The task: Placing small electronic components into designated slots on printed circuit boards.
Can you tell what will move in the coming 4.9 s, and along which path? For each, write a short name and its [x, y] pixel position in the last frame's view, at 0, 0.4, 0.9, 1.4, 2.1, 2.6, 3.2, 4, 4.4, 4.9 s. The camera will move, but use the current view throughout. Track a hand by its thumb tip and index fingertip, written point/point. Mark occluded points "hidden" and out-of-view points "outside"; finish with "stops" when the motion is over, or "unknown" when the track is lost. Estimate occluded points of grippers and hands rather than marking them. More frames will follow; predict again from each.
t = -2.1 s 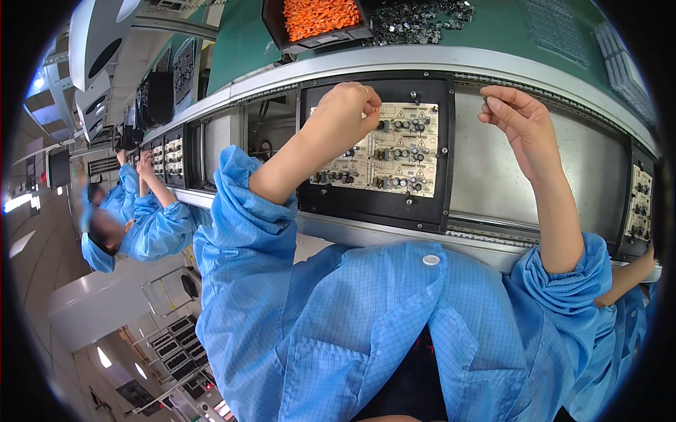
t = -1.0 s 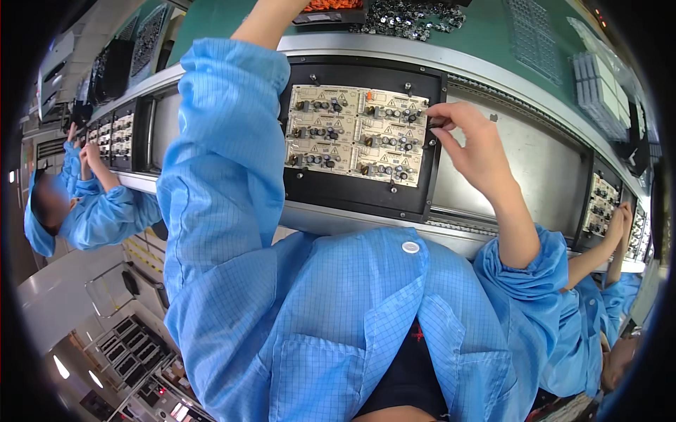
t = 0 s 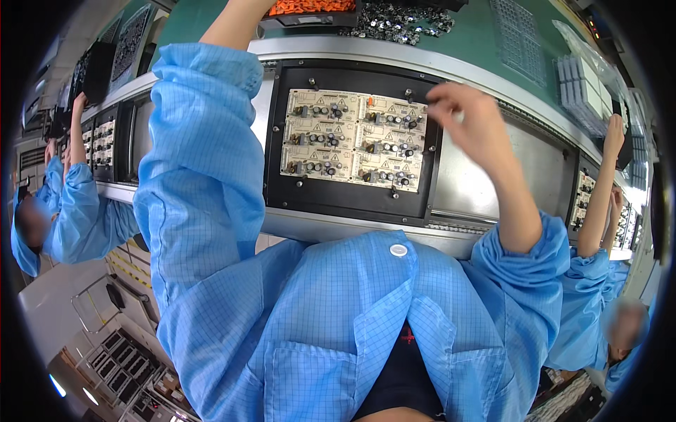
small orange component: hidden hidden [366, 110] [368, 118] [371, 129] stops
small black and silver component: hidden hidden [445, 28] [478, 93] [418, 159] [417, 155] [418, 148] stops
left hand: outside outside [363, 114]/[366, 108] [362, 133]/[361, 127] outside outside outside [358, 161]/[360, 154] [363, 165]/[358, 162] [349, 72]/[334, 73]
right hand: [438, 115]/[430, 100] [440, 31]/[431, 18] [456, 37]/[452, 30] [486, 102]/[483, 91] [432, 177]/[424, 159] [430, 171]/[423, 153] [431, 164]/[427, 147] [438, 25]/[435, 20] [438, 24]/[435, 19] [452, 57]/[448, 47]

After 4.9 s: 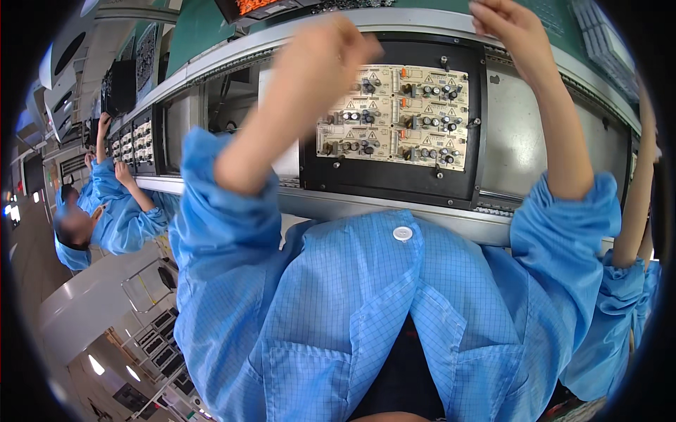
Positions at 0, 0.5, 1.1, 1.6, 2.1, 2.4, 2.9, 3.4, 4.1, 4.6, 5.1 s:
small orange component: hidden hidden hidden hidden [310, 56] [320, 69] hidden hidden [343, 74] stops
small black and silver component: [472, 5] [397, 72] [375, 76] [378, 79] [384, 74] [380, 86] [380, 86] [380, 86] hidden hidden hidden
small black and silver component: hidden hidden hidden hidden hidden hidden hidden outside [395, 99] [390, 101] [387, 116]
left hand: [368, 46]/[353, 50] outside outside [292, 37]/[293, 33] [304, 61]/[308, 52] [315, 72]/[318, 64] [330, 80]/[329, 75] [333, 78]/[331, 72] outside outside [322, 93]/[325, 88]
right hand: [478, 17]/[471, 6] [411, 82]/[412, 72] [393, 74]/[395, 65] [397, 75]/[399, 68] [406, 74]/[403, 67] outside outside outside [414, 106]/[401, 97] [407, 105]/[394, 92] [391, 0]/outside

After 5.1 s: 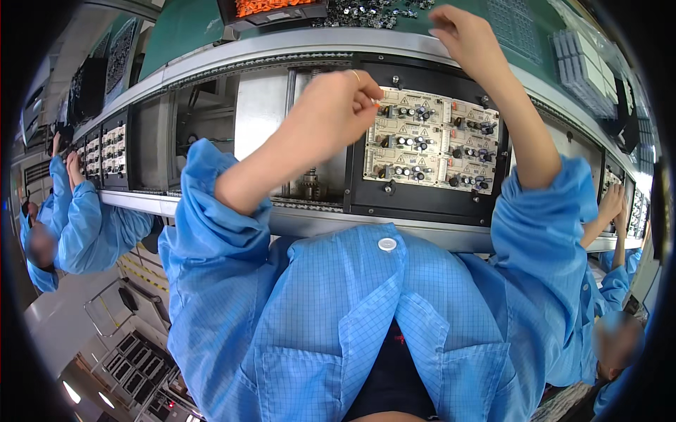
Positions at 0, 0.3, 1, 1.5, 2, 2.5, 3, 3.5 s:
small orange component: [378, 102] [382, 119] [390, 121] [396, 122] stops
small black and silver component: hidden hidden [475, 69] [442, 143] [436, 147] hidden hidden hidden
left hand: [375, 108]/[374, 103] [377, 127]/[376, 121] [367, 131]/[371, 129] outside outside [345, 60]/[347, 56] [391, 157]/[391, 148] [391, 145]/[382, 128]
right hand: [437, 29]/[431, 17] [419, 14]/[417, 4] [482, 76]/[475, 63] [457, 158]/[449, 139] [451, 161]/[444, 143] [481, 141]/[484, 114] [483, 142]/[487, 119] [480, 141]/[484, 120]

